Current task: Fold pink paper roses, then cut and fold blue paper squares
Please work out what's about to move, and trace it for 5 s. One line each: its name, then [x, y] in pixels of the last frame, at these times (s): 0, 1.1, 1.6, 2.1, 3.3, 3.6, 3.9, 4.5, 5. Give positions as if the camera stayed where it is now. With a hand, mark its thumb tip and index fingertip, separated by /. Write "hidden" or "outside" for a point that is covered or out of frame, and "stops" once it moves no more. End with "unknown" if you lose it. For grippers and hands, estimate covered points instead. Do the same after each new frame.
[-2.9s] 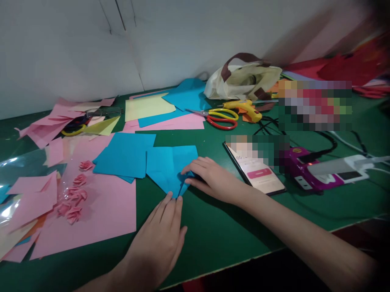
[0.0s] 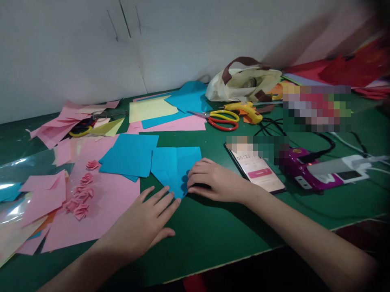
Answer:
folded blue origami paper: [177, 170] [180, 181] [178, 188] stops
left hand: [176, 229]/[182, 203] [197, 240]/[203, 215] [195, 226]/[205, 215] [196, 229]/[205, 210] [193, 229]/[207, 213] [191, 228]/[207, 213] [192, 229]/[207, 212] stops
right hand: [190, 192]/[188, 192] [190, 166]/[190, 155] [196, 177]/[186, 173] [192, 184]/[181, 176] [185, 178]/[173, 166] [185, 178]/[172, 165] [185, 178]/[172, 166] [187, 175]/[171, 166] [188, 176]/[175, 167]

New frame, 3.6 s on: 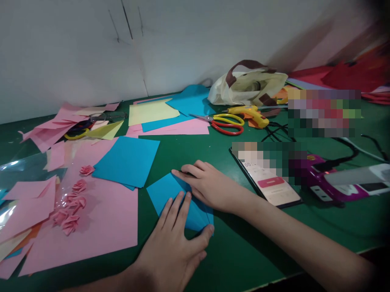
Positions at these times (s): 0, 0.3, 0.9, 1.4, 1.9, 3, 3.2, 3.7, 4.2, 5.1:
folded blue origami paper: [180, 200] [180, 201] [182, 201] [182, 200] [183, 201] [186, 203] [189, 202] [196, 205] [195, 186] [185, 186]
left hand: [196, 247]/[214, 229] [197, 248]/[214, 228] [197, 245]/[214, 226] [195, 246]/[215, 225] [195, 245]/[215, 225] [197, 244]/[207, 216] [201, 244]/[203, 217] [202, 247]/[208, 225] [182, 209]/[182, 188] [174, 197]/[178, 195]
right hand: [189, 187]/[173, 172] [188, 186]/[174, 173] [190, 184]/[173, 173] [192, 185]/[177, 174] [202, 182]/[192, 180] [204, 193]/[192, 177] [201, 183]/[191, 173] [204, 175]/[193, 162] [191, 260]/[193, 226] [207, 211]/[203, 208]

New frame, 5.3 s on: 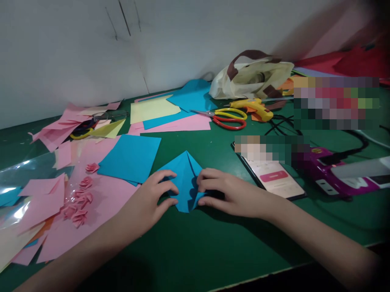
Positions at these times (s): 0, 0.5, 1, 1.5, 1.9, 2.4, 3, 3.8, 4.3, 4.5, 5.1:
left hand: [175, 197]/[178, 198] [174, 215]/[182, 217] [180, 230]/[192, 217] [178, 225]/[183, 221] [176, 228]/[189, 209] [179, 228]/[186, 207] [169, 230]/[184, 209] [166, 232]/[185, 210] [171, 228]/[188, 207] [173, 229]/[187, 209] [182, 211]/[186, 204]
right hand: [199, 202]/[201, 201] [188, 187]/[196, 187] [186, 184]/[194, 185] [187, 182]/[194, 185] [187, 182]/[193, 185] [187, 182]/[192, 181] [186, 183]/[193, 180] [202, 185]/[204, 174] [217, 178]/[198, 178] [216, 180]/[196, 178] [206, 179]/[192, 159]

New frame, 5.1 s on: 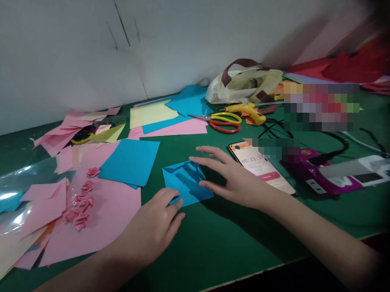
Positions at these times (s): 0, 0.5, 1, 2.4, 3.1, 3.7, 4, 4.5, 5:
folded blue origami paper: [188, 182] [186, 175] [179, 182] [185, 205] stops
left hand: [181, 212]/[184, 205] [160, 194]/[178, 189] [182, 202]/[174, 184] [192, 226]/[185, 190] [194, 227]/[185, 178] [195, 228]/[186, 182] [194, 228]/[186, 182] [195, 229]/[185, 177] [196, 228]/[185, 177]
right hand: [203, 181]/[189, 162] [194, 189]/[193, 156] [191, 189]/[198, 192] [199, 190]/[186, 184] [198, 190]/[187, 184] [198, 188]/[186, 184] [199, 187]/[186, 184] [200, 190]/[187, 187] [202, 189]/[187, 186]

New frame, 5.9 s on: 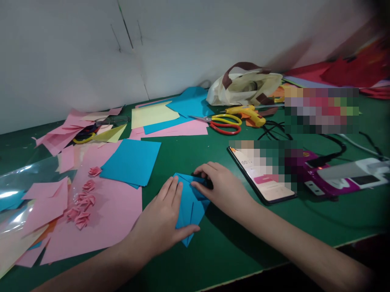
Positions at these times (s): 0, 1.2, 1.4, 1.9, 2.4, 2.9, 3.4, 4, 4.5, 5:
folded blue origami paper: [189, 205] [187, 207] [188, 196] [189, 181] stops
left hand: [199, 229]/[184, 185] [197, 226]/[183, 180] [194, 217]/[175, 177] [180, 199]/[172, 186] [185, 202]/[183, 203] [176, 215]/[186, 206] [181, 218]/[190, 207] [185, 223]/[189, 210] stops
right hand: [194, 183]/[196, 177] [197, 202]/[188, 197] [201, 187]/[192, 174] [193, 192]/[194, 181] [213, 186]/[200, 193] [202, 201]/[205, 203] [201, 194]/[205, 196] [202, 193]/[197, 194] stops

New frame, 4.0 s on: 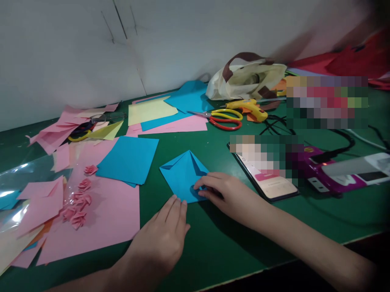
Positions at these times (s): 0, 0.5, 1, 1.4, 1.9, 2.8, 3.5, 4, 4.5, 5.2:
left hand: [182, 223]/[187, 209] [183, 224]/[185, 209] [185, 223]/[186, 208] [183, 222]/[185, 210] [182, 222]/[186, 207] [188, 227]/[187, 203] [165, 190]/[168, 192] [169, 190]/[174, 180] [169, 197]/[172, 185] [165, 188]/[170, 188]
right hand: [201, 191]/[195, 192] [204, 190]/[194, 191] [203, 189]/[194, 192] [194, 211]/[186, 208] [227, 197]/[211, 204] [196, 187]/[193, 185] [201, 179]/[199, 181] [202, 192]/[202, 188] [206, 186]/[200, 186] [210, 179]/[206, 180]

